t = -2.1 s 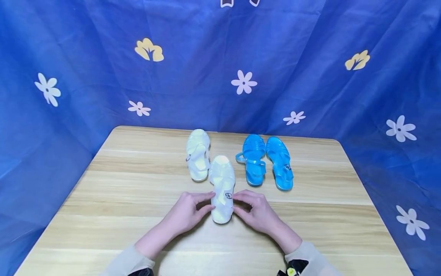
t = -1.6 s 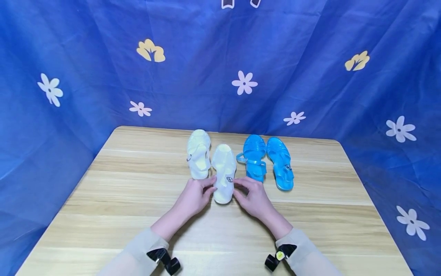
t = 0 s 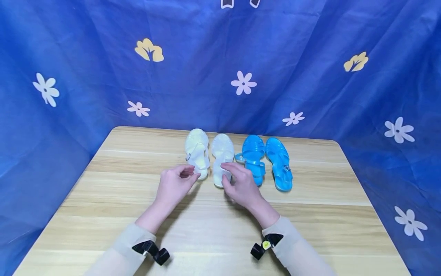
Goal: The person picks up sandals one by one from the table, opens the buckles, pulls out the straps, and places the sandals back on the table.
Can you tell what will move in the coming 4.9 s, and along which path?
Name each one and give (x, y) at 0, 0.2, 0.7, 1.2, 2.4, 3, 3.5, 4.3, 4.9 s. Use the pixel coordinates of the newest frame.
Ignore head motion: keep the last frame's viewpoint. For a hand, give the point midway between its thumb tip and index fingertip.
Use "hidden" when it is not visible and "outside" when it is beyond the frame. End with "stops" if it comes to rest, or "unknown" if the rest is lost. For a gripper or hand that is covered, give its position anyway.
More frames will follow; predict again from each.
white jelly sandal: (197, 154) (197, 154) (197, 155) (197, 163) (194, 183) stops
left hand: (185, 171) (184, 168) (182, 167) (178, 177) (172, 203) (169, 189) (173, 196) (168, 192) (167, 194)
right hand: (210, 171) (201, 167) (192, 167) (190, 178) (185, 206) (178, 187) (172, 190) (172, 193) (174, 194)

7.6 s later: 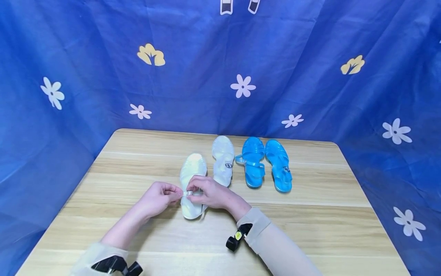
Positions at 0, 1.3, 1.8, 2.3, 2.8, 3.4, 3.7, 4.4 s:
right hand: (175, 197) (175, 193) (179, 192) (177, 187) (174, 188) (177, 194) stops

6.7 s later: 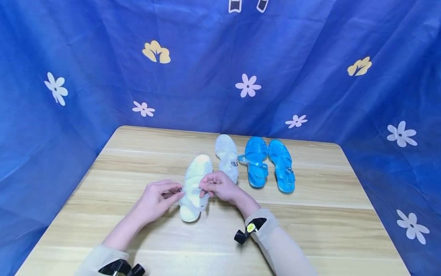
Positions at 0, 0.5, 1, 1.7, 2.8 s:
white jelly sandal: (195, 188) (195, 188) (195, 188) (195, 188) (196, 171)
left hand: (173, 193) (174, 193) (170, 193) (171, 200) (172, 181)
right hand: (186, 189) (187, 187) (184, 184) (190, 208) (188, 182)

